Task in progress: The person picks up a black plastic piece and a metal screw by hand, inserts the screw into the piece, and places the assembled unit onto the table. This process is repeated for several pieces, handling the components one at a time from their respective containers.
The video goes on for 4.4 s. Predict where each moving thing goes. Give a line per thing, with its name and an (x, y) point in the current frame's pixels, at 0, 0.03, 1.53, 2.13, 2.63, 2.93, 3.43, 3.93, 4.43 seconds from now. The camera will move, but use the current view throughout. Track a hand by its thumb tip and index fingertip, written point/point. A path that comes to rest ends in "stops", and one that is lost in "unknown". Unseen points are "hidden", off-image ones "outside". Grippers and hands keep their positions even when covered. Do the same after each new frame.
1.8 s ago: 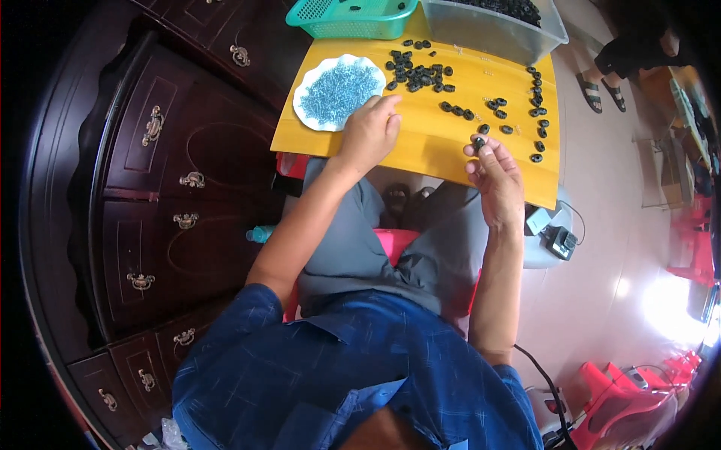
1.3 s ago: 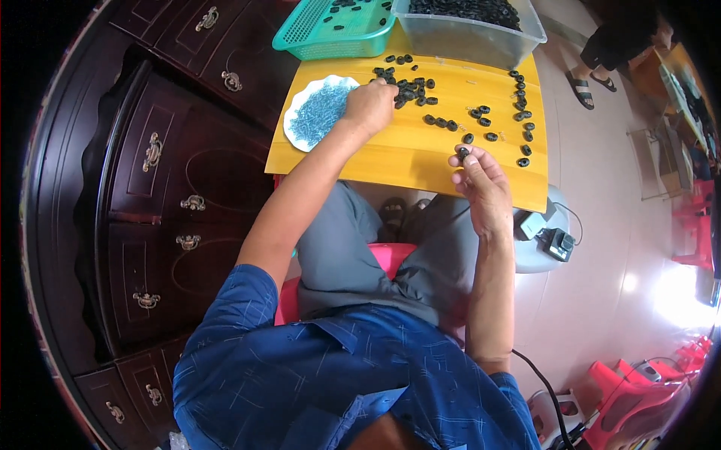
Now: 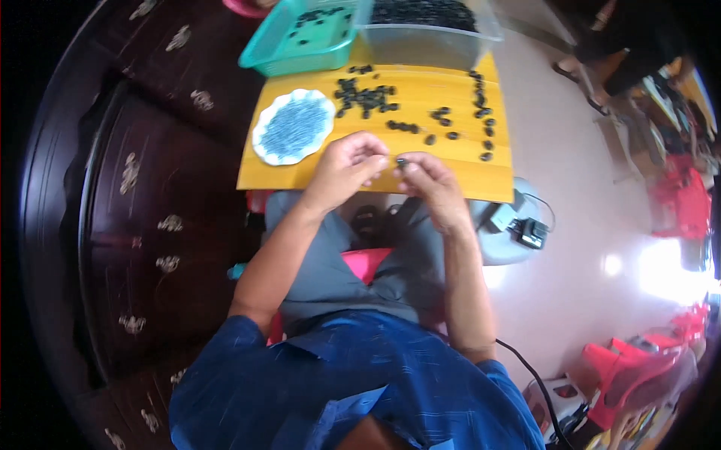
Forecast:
black oval plastic piece: (401, 162) (401, 164) (360, 186) (361, 189) (384, 171) (398, 161) (392, 170) (389, 169) (356, 163)
left hand: (382, 160)/(382, 155) (384, 160)/(384, 155) (355, 185)/(348, 183) (359, 188)/(351, 186) (357, 178)/(345, 176) (397, 174)/(400, 137) (389, 171)/(394, 158) (389, 175)/(390, 160) (351, 174)/(362, 158)
right hand: (407, 166)/(398, 160) (407, 167)/(398, 160) (363, 192)/(366, 189) (363, 189)/(360, 191) (358, 177)/(351, 179) (406, 163)/(397, 162) (402, 165)/(395, 165) (397, 166)/(391, 168) (369, 187)/(365, 195)

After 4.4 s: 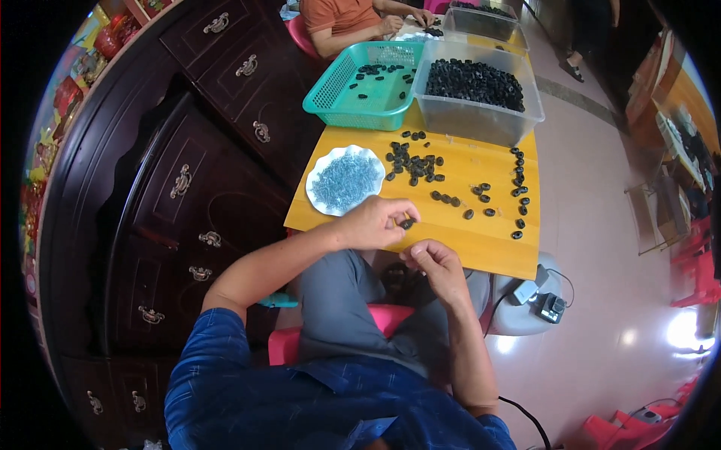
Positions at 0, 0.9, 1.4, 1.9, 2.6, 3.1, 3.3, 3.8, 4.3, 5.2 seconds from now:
left hand: (399, 233)/(412, 221) (381, 293)/(389, 289) (402, 303)/(411, 292) (400, 306)/(408, 297) (396, 301)/(404, 292) (392, 300)/(400, 291) (389, 299)/(398, 291) (387, 295)/(394, 285) (382, 297)/(382, 293) (386, 298)/(390, 294)
right hand: (414, 249)/(408, 255) (447, 239)/(440, 237) (443, 249)/(437, 246) (445, 250)/(440, 248) (447, 249)/(442, 246) (444, 251)/(439, 249) (444, 252)/(440, 249) (458, 228)/(451, 227) (455, 220)/(451, 219) (456, 217)/(450, 216)

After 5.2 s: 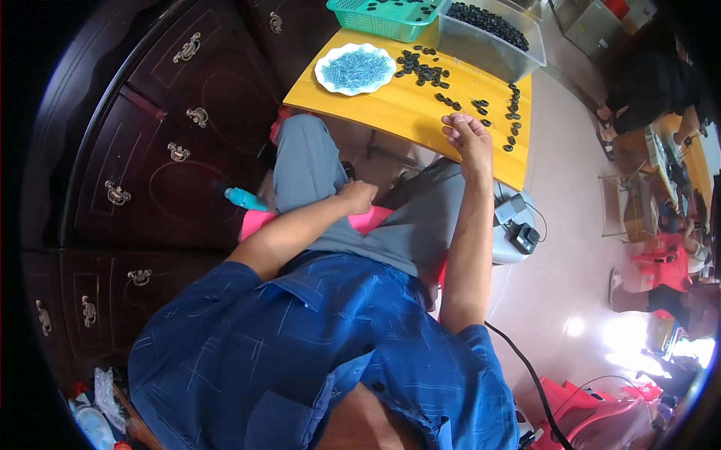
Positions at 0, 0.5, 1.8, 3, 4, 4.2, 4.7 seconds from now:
left hand: (365, 202)/(369, 200) (381, 191)/(379, 190) (383, 191)/(383, 190) (370, 192)/(372, 190) (368, 191)/(368, 192) (383, 196)/(382, 195) (388, 201)/(387, 201)
right hand: (458, 116)/(452, 116) (462, 117)/(455, 118) (565, 160)/(561, 155) (440, 185)/(443, 186) (471, 203)/(469, 204) (485, 208)/(483, 207) (471, 205)/(470, 199)

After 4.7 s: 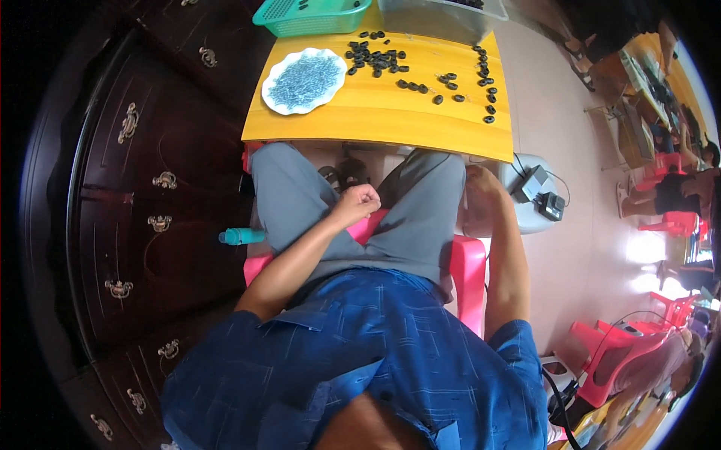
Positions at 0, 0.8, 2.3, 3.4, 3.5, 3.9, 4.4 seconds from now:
left hand: (379, 204)/(378, 203) (379, 206)/(377, 206) (351, 133)/(349, 137) (345, 136)/(344, 139) stops
right hand: (464, 180)/(461, 174) (471, 182)/(471, 172) (472, 176)/(476, 163) (478, 172)/(483, 165) (490, 165)/(497, 161) (509, 152)/(499, 149) (508, 148)/(502, 145)

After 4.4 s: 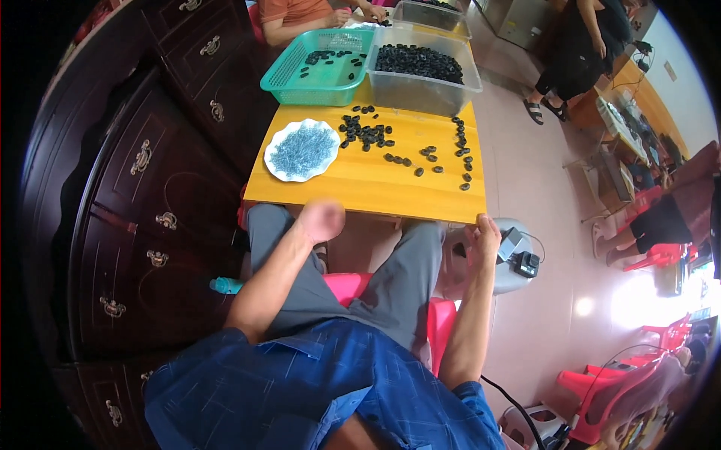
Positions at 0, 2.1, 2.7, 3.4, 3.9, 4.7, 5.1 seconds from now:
black oval plastic piece: (419, 171) (429, 185) (435, 187) (441, 190) (438, 189) (429, 189) (431, 186)
left hand: (335, 203)/(333, 206) (426, 178)/(435, 181) (421, 182)/(425, 171) (411, 169)/(408, 167) (427, 179)/(424, 174) (429, 193)/(425, 186) (417, 184)/(418, 181)
right hand: (483, 214)/(477, 212) (437, 188)/(432, 182) (447, 184)/(442, 190) (442, 191)/(439, 184) (441, 191)/(439, 182) (433, 193)/(426, 189) (440, 188)/(431, 184)

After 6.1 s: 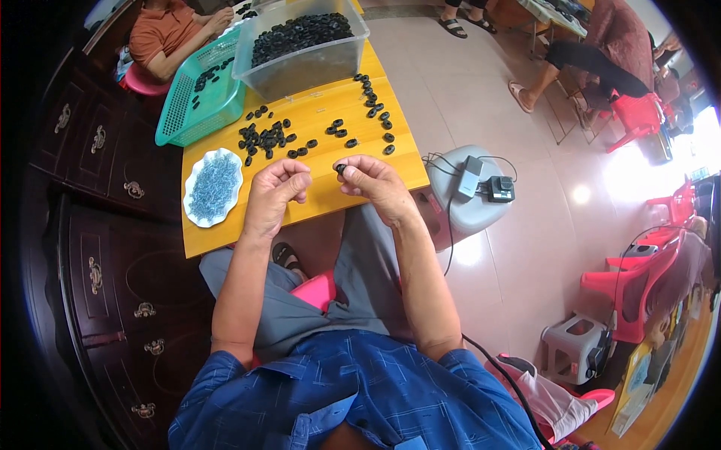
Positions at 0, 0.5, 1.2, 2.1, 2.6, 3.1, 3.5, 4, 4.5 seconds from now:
black oval plastic piece: (340, 169) (336, 171) (339, 173) (336, 169) (331, 173) (331, 180) hidden hidden hidden
left hand: (307, 176)/(306, 172) (315, 168)/(321, 165) (328, 165)/(331, 168) (327, 178)/(320, 143) (334, 180)/(327, 162) (329, 187)/(328, 170) (313, 212)/(312, 207) (235, 130)/(233, 115) (295, 158)/(291, 149)
right hand: (347, 168)/(338, 166) (342, 174)/(336, 168) (341, 177)/(337, 172) (343, 168)/(337, 168) (348, 167)/(335, 171) (340, 175)/(333, 181) (322, 204)/(318, 205) (328, 201)/(325, 194) (333, 200)/(332, 192)

